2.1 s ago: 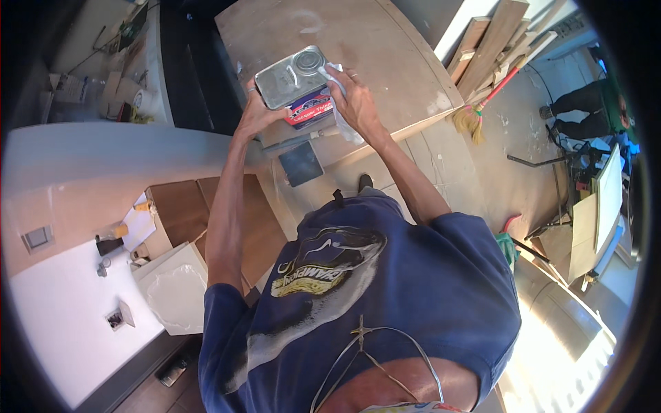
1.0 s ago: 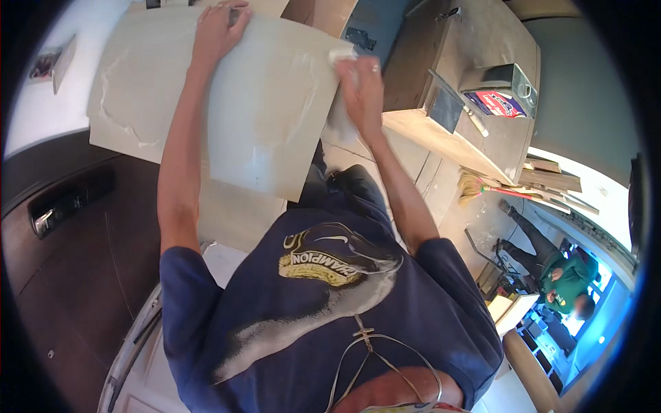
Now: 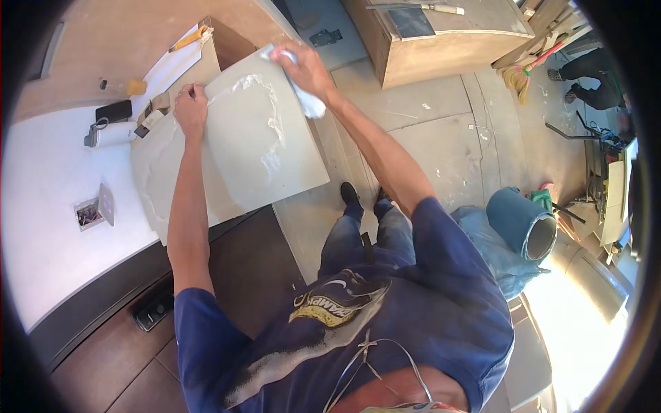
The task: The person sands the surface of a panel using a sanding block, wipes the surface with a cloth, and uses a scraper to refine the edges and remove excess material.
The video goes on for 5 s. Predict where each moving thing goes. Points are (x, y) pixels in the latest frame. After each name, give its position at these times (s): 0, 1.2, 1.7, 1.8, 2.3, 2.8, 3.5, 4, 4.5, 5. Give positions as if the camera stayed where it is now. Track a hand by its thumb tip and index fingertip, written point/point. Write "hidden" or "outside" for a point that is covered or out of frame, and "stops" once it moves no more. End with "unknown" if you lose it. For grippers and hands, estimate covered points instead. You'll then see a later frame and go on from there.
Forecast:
white cloth: (304, 93) (349, 83) (388, 193) (365, 175) (331, 70) (330, 79) (381, 179) (321, 88) (400, 4) outside
left hand: (197, 85)/(194, 87) (219, 61)/(217, 60) (205, 77)/(205, 76) (206, 76)/(207, 75) (212, 74)/(212, 73) (211, 74)/(211, 73) (208, 77)/(208, 78) (208, 78)/(207, 76) (199, 91)/(200, 92) (195, 95)/(197, 97)
right hand: (275, 56)/(273, 54) (310, 56)/(304, 37) (382, 169)/(384, 161) (348, 152)/(351, 145) (279, 34)/(283, 31) (283, 44)/(289, 40) (377, 151)/(380, 147) (279, 55)/(284, 51) outside (408, 13)/(404, 1)

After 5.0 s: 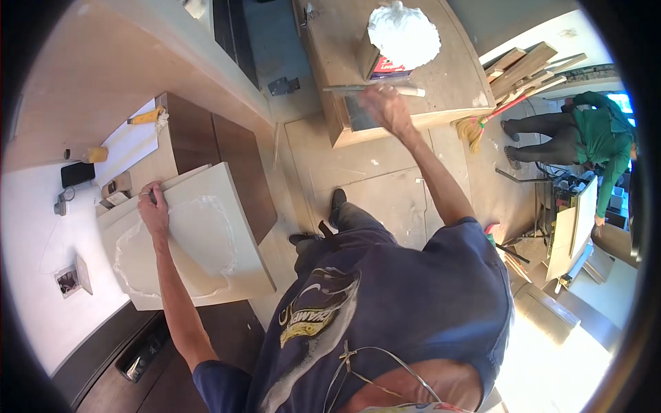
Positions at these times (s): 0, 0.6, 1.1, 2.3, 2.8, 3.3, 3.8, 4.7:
flat metal file with pale handle: (374, 89) (378, 90) (395, 101) (298, 280) (283, 259) (280, 262) (291, 267) (260, 213)
left hand: (156, 185)/(157, 184) (160, 178)/(160, 177) (162, 175)/(159, 172) (165, 218)/(154, 210) (167, 213)/(157, 204) (167, 216)/(156, 208) (169, 209)/(156, 199) (170, 211)/(157, 201)
right hand: (364, 106)/(363, 91) (391, 94)/(386, 84) (404, 119)/(408, 110) (304, 283)/(297, 273) (295, 265)/(285, 254) (293, 270)/(281, 262) (297, 267)/(285, 260) (267, 220)/(258, 209)

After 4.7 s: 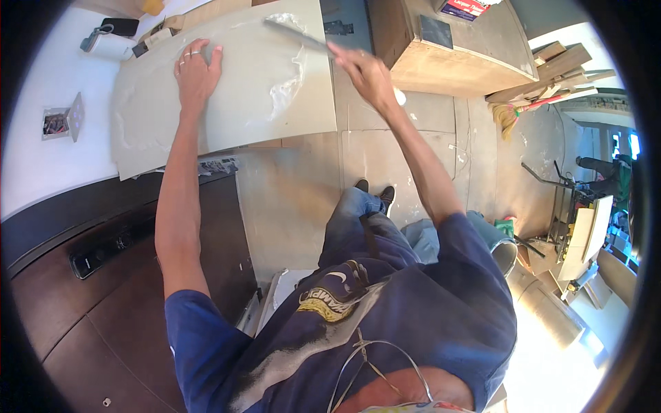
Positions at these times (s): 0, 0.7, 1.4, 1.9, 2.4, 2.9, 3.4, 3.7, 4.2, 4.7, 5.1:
flat metal file with pale handle: (333, 52) (338, 66) (328, 15) (340, 70) (335, 71) (323, 31) (329, 8) (328, 26) (330, 6) (334, 18) (333, 42)
right hand: (339, 61)/(330, 49) (340, 64)/(333, 50) (329, 19)/(323, 9) (346, 77)/(340, 63) (338, 76)/(333, 62) (329, 38)/(323, 25) (328, 13)/(323, 1) (331, 31)/(324, 19) (330, 9)/outside (336, 19)/(333, 8) (338, 50)/(334, 36)

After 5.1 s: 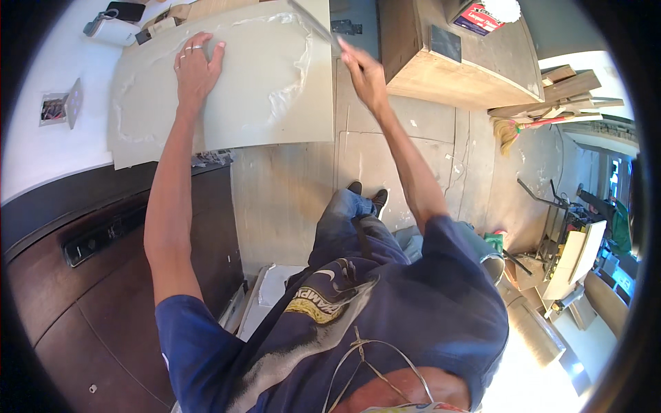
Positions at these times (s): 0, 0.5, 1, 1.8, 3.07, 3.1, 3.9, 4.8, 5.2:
flat metal file with pale handle: (340, 46) (341, 80) (340, 106) (340, 129) (337, 19) (335, 29) (325, 28) (326, 13) (335, 11)
right hand: (344, 56)/(341, 41) (347, 90)/(343, 73) (351, 118)/(341, 101) (350, 138)/(337, 122) (342, 24)/(335, 14) (338, 31)/(331, 20) (328, 32)/(324, 20) (330, 22)/(327, 12) (337, 15)/(335, 4)

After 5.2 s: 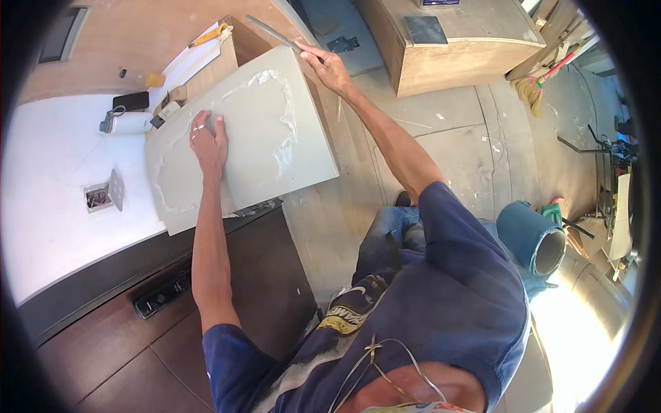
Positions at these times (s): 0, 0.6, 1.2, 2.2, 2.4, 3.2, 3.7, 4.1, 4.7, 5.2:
flat metal file with pale handle: (299, 51) (300, 64) (315, 96) (342, 167) (318, 114) (428, 65) (484, 12) (450, 12) stops
dark sanding block: (424, 30) (424, 30) (424, 30) (424, 30) (424, 30) (424, 30) (424, 30) (416, 33) (368, 104) (297, 76)
right hand: (303, 54)/(297, 44) (303, 68)/(296, 58) (323, 103)/(313, 92) (351, 173)/(339, 161) (331, 131)/(318, 117) (426, 71)/(427, 61) (480, 16)/(485, 11) (407, 30)/(416, 9) (355, 107)/(350, 73) (282, 83)/(283, 47)

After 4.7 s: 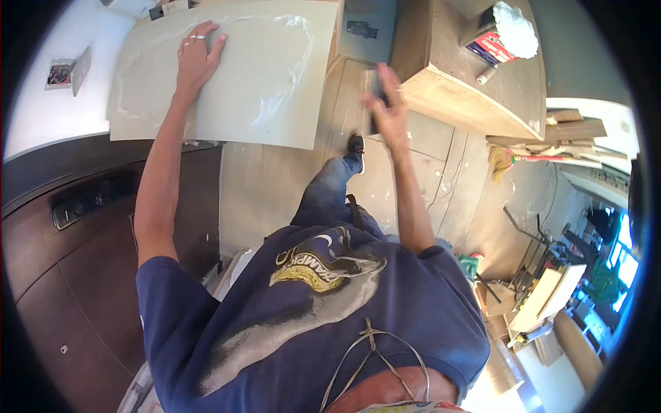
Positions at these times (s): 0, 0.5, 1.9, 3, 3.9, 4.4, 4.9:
dark sanding block: (376, 101) (333, 39) (327, 75) (346, 23) (332, 90) (333, 45) (348, 12)
left hand: (221, 37)/(214, 25) outside outside/(307, 1) outside/(313, 3) outside/(312, 4) outside outside/(315, 1)
right hand: (364, 97)/(380, 67) (316, 37)/(342, 7) (316, 67)/(341, 39) (340, 14)/outside (319, 86)/(343, 49) (322, 40)/(345, 11) outside

